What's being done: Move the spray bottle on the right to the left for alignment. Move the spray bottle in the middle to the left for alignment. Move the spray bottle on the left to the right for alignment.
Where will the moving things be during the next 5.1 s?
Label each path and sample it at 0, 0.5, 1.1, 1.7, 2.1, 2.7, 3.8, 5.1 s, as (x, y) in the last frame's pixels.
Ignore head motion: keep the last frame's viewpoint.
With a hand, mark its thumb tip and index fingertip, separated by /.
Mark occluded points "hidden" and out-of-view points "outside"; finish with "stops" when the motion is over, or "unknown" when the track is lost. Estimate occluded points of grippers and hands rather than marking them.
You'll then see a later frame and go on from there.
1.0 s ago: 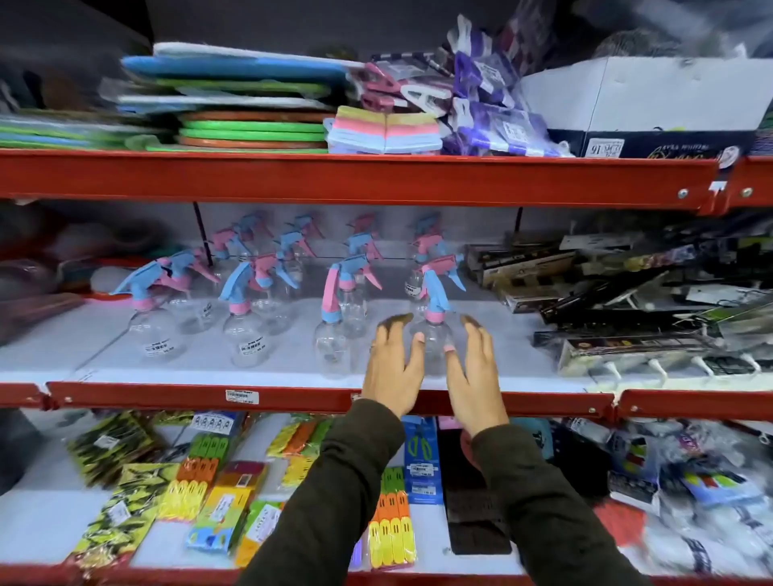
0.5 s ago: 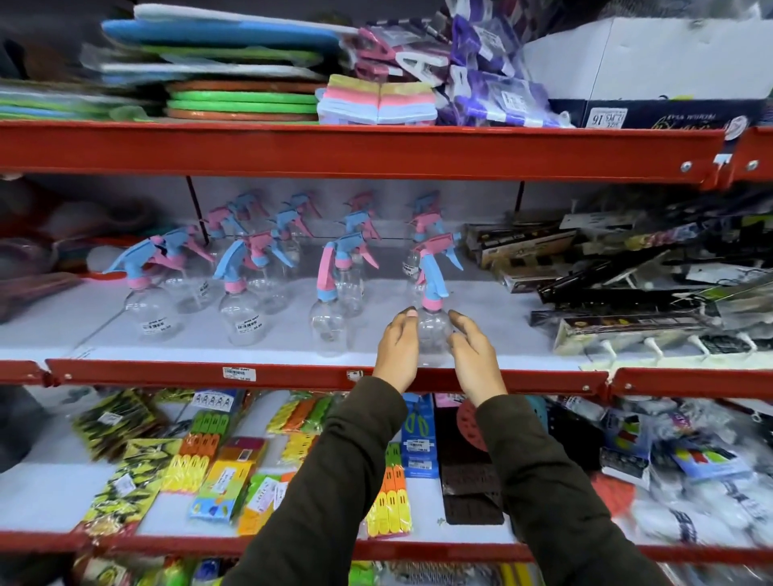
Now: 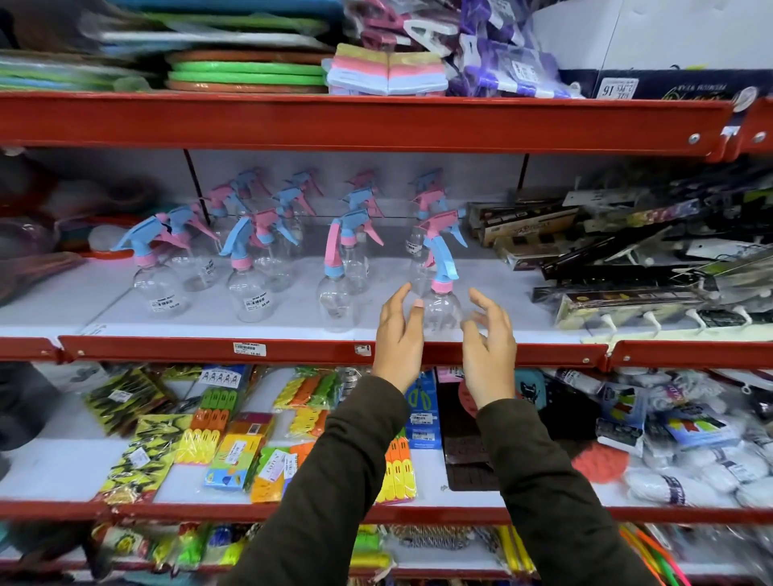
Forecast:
clear spray bottle with blue head and pink trigger: (246, 275) (246, 275) (246, 275) (246, 275) (241, 278) (233, 290) stops
clear spray bottle with blue head and pink trigger: (155, 273) (155, 273) (155, 273) (155, 273) (155, 273) (155, 273) (130, 289) (121, 292)
left hand: (418, 303)/(411, 283) (309, 276)/(306, 269) (316, 282)/(341, 284) (213, 282)/(216, 270) (205, 267)/(238, 272) (179, 287)/(203, 274) (93, 286)/(132, 287) (62, 296)/(76, 279)
right hand: (467, 322)/(467, 291) (360, 294)/(360, 275) (350, 308)/(348, 287) (266, 306)/(263, 281) (252, 295)/(247, 273) (236, 311)/(233, 281) (136, 308)/(139, 289) (134, 324)/(135, 298)

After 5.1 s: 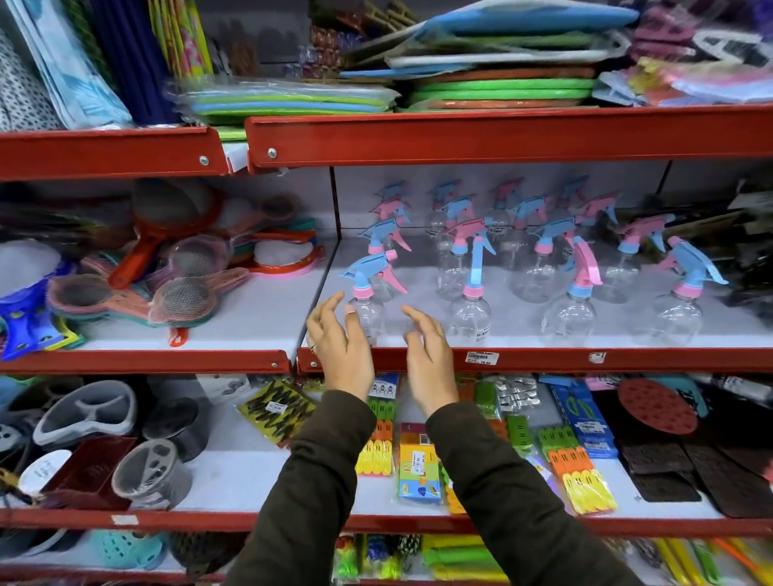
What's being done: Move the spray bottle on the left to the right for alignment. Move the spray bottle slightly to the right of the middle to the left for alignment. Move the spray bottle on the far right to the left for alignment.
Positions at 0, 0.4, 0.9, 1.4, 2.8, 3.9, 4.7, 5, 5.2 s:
left hand: (349, 308)/(344, 293) (454, 318)/(447, 302) (462, 306)/(460, 298) (464, 307)/(452, 297) (564, 298)/(558, 293) (626, 318)/(621, 304) (689, 304)/(662, 296) (679, 304)/(652, 295) (680, 309)/(658, 301)
right hand: (410, 335)/(400, 309) (504, 321)/(498, 297) (491, 330)/(493, 307) (490, 331)/(492, 308) (607, 321)/(598, 301) (681, 342)/(672, 313) (724, 328)/(705, 304) (727, 317)/(711, 294) (716, 315)/(694, 294)

